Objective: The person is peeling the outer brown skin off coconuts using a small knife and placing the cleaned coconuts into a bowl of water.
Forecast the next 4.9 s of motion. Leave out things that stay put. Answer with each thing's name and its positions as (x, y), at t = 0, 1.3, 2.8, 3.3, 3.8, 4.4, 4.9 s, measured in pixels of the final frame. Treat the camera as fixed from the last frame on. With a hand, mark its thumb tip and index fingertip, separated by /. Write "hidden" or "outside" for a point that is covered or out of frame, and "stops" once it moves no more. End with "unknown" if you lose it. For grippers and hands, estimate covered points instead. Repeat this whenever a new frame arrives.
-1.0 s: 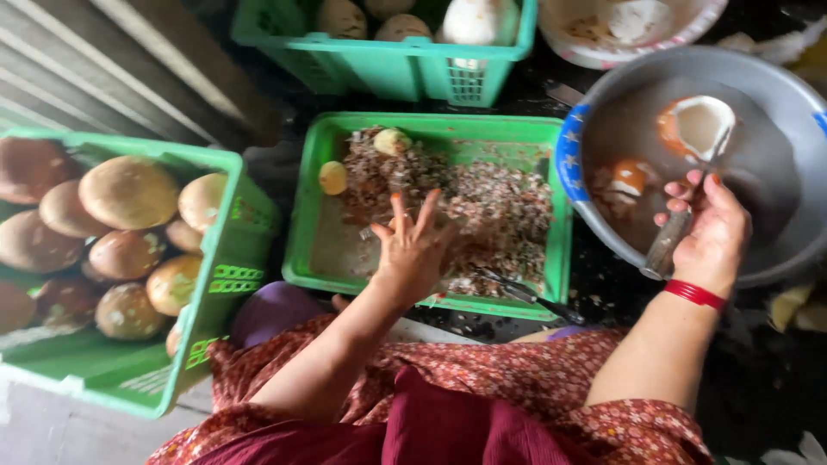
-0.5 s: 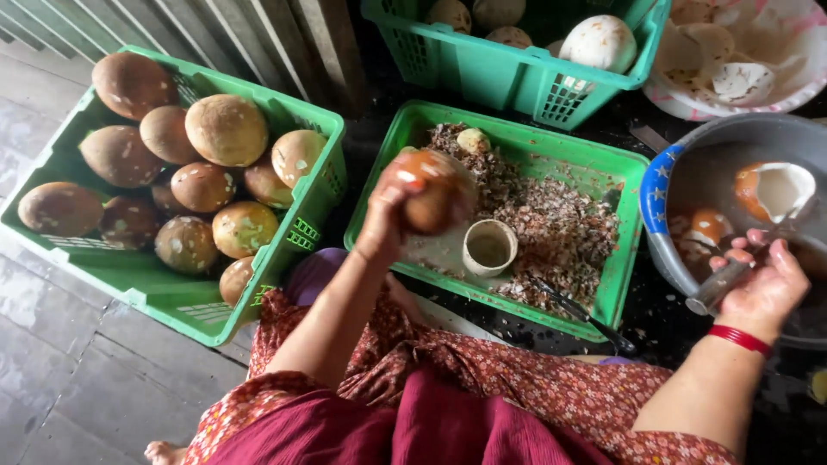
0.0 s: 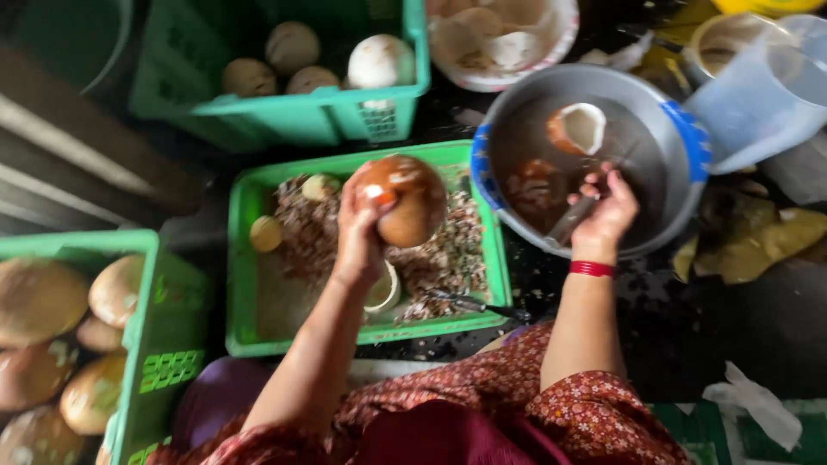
brown coconut: (403, 200) (581, 123) (380, 232) (355, 269) stops
knife with dark handle: (584, 204) (638, 186) (503, 174) (402, 240) (395, 286) (367, 259) (366, 264)
left hand: (392, 199)/(368, 162) (596, 128)/(579, 145) (405, 285)/(352, 192) (371, 315)/(334, 244) (381, 305)/(340, 238) stops
right hand: (615, 173)/(604, 166) (654, 178)/(650, 168) (514, 191)/(520, 178) (414, 282)/(415, 247) (396, 299)/(384, 276) (395, 294)/(388, 271) (388, 294)/(378, 273)

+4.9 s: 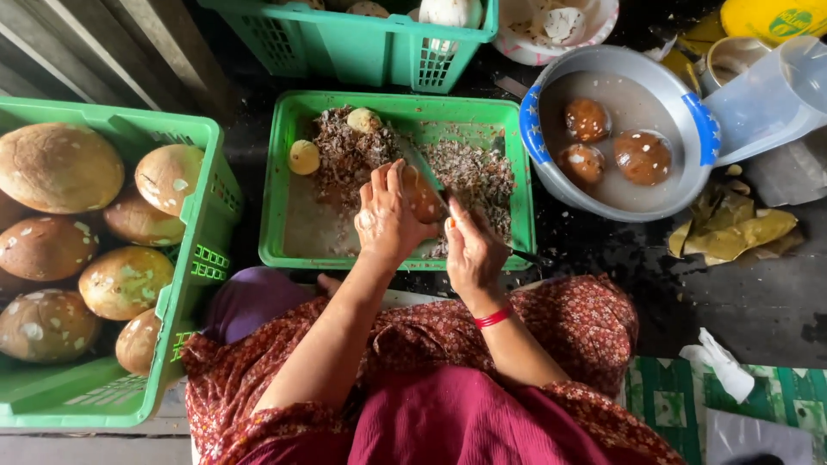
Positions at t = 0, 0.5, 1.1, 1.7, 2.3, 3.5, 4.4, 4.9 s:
brown coconut: (419, 195) (415, 214) (414, 214) (414, 217) (416, 217) (409, 211) (425, 216) (422, 211)
knife with dark handle: (437, 189) (492, 203) (450, 194) (425, 202) (444, 199) (484, 175) (527, 208) (527, 208)
black-handled peeler: (519, 253) (519, 253) (519, 253) (519, 253) (519, 253) (519, 253) (488, 177) (471, 173)
left hand: (437, 230)/(401, 167) (425, 221)/(384, 175) (427, 252)/(402, 174) (421, 253)/(403, 175) (437, 252)/(380, 191) (404, 261)/(383, 176) (445, 253)/(416, 180) (444, 248)/(406, 185)
right hand: (453, 220)/(448, 198) (484, 218)/(482, 209) (457, 232)/(460, 211) (449, 243)/(443, 216) (463, 230)/(459, 216) (491, 198)/(492, 183) (491, 195)/(489, 192) (461, 190)/(454, 177)

